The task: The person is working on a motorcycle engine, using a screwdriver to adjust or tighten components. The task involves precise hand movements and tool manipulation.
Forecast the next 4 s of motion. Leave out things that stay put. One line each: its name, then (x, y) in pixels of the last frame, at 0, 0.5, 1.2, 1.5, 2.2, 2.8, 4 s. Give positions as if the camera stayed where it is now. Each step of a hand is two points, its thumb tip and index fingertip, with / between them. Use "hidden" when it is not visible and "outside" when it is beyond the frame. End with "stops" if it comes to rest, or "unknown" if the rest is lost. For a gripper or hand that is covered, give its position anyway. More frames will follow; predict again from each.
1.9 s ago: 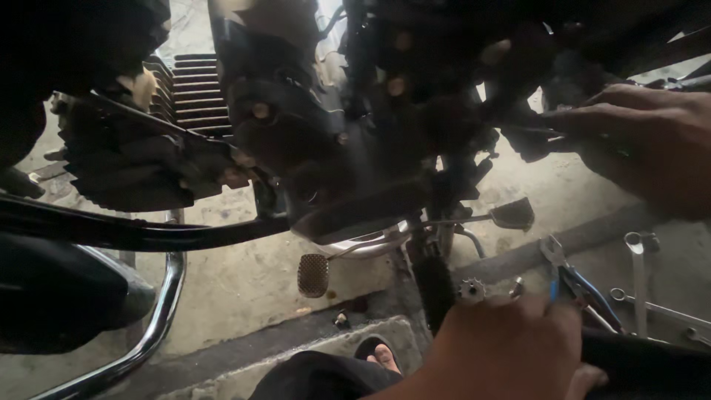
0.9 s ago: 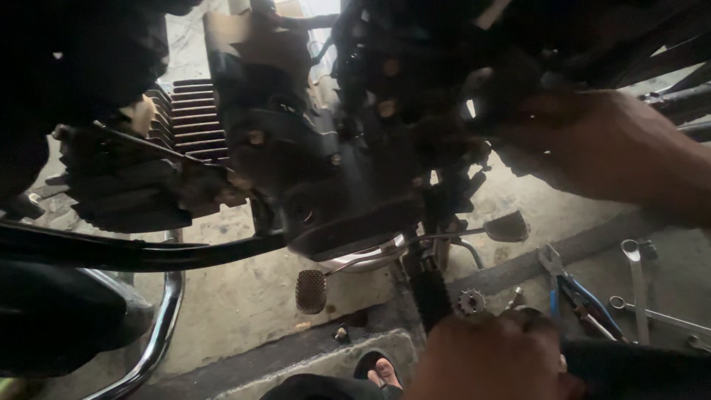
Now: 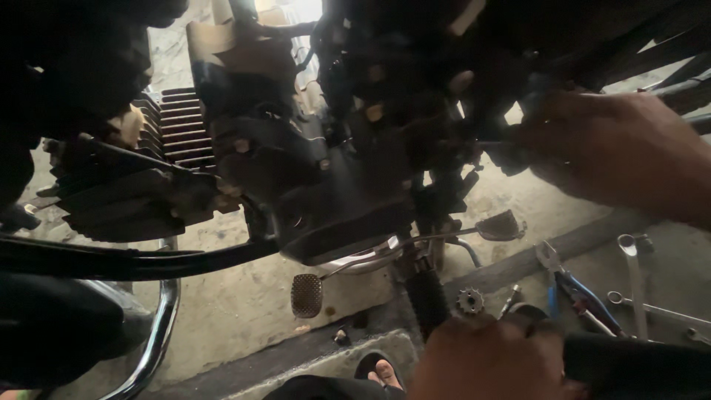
green-handled screwdriver: (517, 144) (493, 170) (501, 175) (544, 165) (524, 151) (519, 161) hidden
left hand: outside/(529, 357) (587, 370)/(538, 341) outside/(529, 351) (603, 399)/(539, 352) outside/(538, 353) (579, 396)/(534, 350) (556, 389)/(524, 355)
right hand: (527, 172)/(505, 152) (495, 225)/(481, 153) (526, 213)/(513, 192) (590, 181)/(559, 174) (546, 172)/(527, 152) (546, 172)/(531, 152) (508, 182)/(500, 169)

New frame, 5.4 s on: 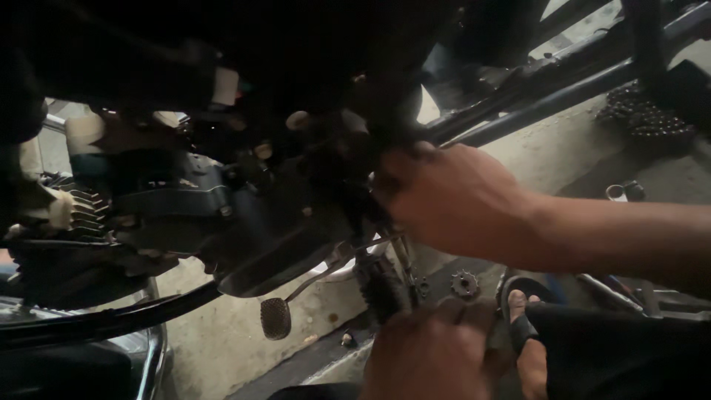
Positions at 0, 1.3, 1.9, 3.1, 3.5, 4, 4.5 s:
left hand: (500, 355)/(479, 312) (502, 337)/(485, 298) (481, 360)/(467, 325) (514, 370)/(474, 334) (523, 385)/(476, 337) (534, 386)/(480, 350) (539, 383)/(482, 358)
right hand: (415, 204)/(392, 188) (398, 203)/(381, 185) (420, 211)/(434, 207) (462, 176)/(438, 155) (457, 175)/(459, 161) (449, 185)/(452, 173) (452, 183)/(442, 163)

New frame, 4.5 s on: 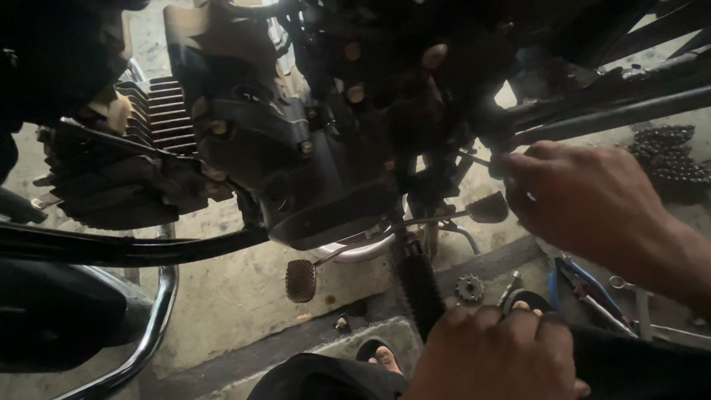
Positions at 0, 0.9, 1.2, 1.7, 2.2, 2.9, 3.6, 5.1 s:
green-handled screwdriver: (495, 167) (526, 171) (517, 168) (514, 153) (505, 165) (498, 161) (500, 165) (471, 176)
left hand: (587, 384)/(524, 355) (545, 358)/(506, 325) (562, 362)/(511, 335) (542, 349)/(511, 310) (549, 340)/(521, 301) (530, 338)/(507, 304) (546, 345)/(529, 291) (563, 311)/(558, 303)
right hand: (514, 186)/(503, 166) (549, 176)/(543, 171) (550, 171)/(537, 165) (531, 149)/(525, 136) (521, 159)/(515, 141) (504, 159)/(499, 142) (509, 162)/(507, 138) (487, 173)/(484, 169)

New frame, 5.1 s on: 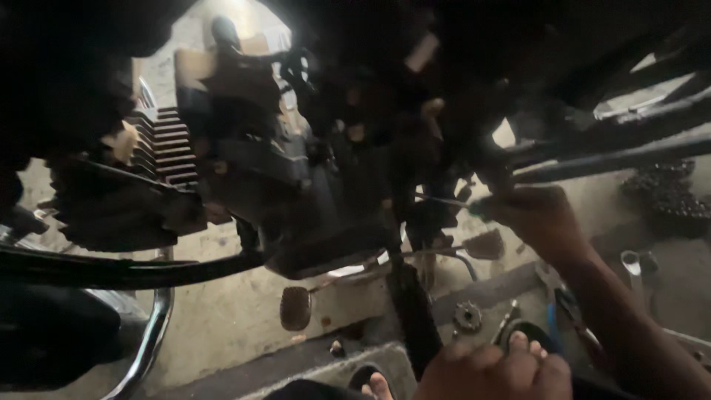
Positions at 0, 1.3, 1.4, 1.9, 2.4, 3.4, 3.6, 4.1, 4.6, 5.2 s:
green-handled screwdriver: (471, 207) (509, 235) (541, 239) (520, 212) (508, 213) (487, 235) (508, 230) (490, 226) (489, 223) (450, 253)
left hand: (560, 359)/(554, 350) outside/(565, 381) outside/(553, 381) (590, 399)/outside outside/(549, 390) outside/(548, 388) outside/(554, 385) outside outside/(559, 396) outside/(559, 399)
right hand: (487, 205)/(484, 201) (525, 247)/(519, 233) (563, 263)/(548, 237) (535, 241)/(518, 205) (526, 236)/(509, 208) (501, 264)/(484, 222) (515, 263)/(504, 217) (499, 256)/(481, 216) (508, 256)/(489, 211) (469, 281)/(453, 255)

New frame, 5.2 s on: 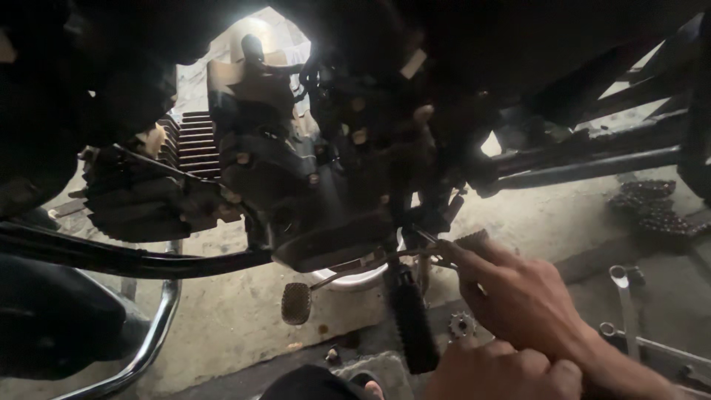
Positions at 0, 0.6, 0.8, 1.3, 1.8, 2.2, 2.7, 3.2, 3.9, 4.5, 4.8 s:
green-handled screwdriver: (444, 248) (459, 238) (466, 224) (457, 228) (458, 233) (446, 224) (452, 234) (451, 236) (449, 243) (454, 236) (462, 233)
left hand: (578, 386)/(542, 378) (581, 388)/(538, 388) (580, 385)/(536, 385) (569, 380)/(531, 384) (585, 380)/(535, 384) (570, 388)/(542, 375) (562, 379)/(536, 368) (562, 382)/(531, 386) (562, 386)/(525, 388) (567, 394)/(528, 388) (557, 382)/(525, 375)
right hand: (461, 273)/(447, 249) (469, 262)/(455, 233) (477, 257)/(459, 218) (471, 262)/(452, 216) (473, 262)/(458, 225) (467, 261)/(452, 218) (461, 262)/(447, 223) (462, 265)/(445, 222) (461, 264)/(439, 221) (467, 264)/(448, 223) (472, 253)/(453, 217)

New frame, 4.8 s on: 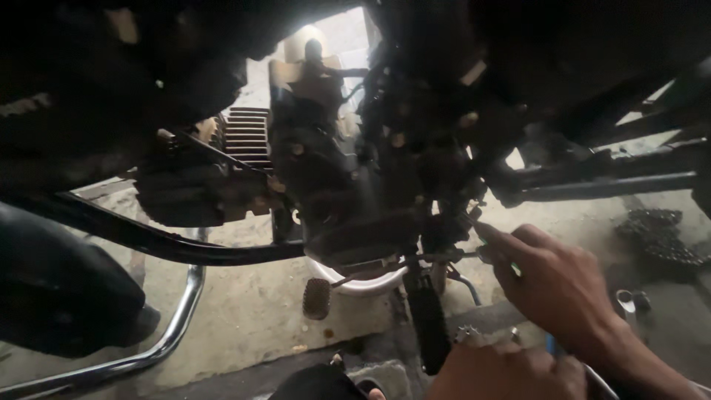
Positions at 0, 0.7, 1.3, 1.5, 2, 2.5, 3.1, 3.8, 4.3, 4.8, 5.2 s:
green-handled screwdriver: (484, 236) (495, 222) (494, 217) (488, 214) (489, 204) (594, 232) (595, 334) (707, 293) outside outside (688, 355)
left hand: (577, 378)/(545, 372) (599, 397)/(553, 382) outside/(556, 383) outside/(528, 388) (559, 398)/(523, 360) (533, 359)/(502, 336) (549, 381)/(515, 345) (607, 369)/(572, 307) (632, 329)/(630, 339) outside/(669, 395) (564, 375)/(635, 359)
right hand: (492, 254)/(476, 220) (489, 251)/(482, 219) (496, 239)/(488, 218) (491, 230)/(485, 226) (509, 225)/(514, 228) (605, 250)/(599, 210) (572, 318)/(588, 283) outside outside/(663, 397) outside outside/(699, 313)

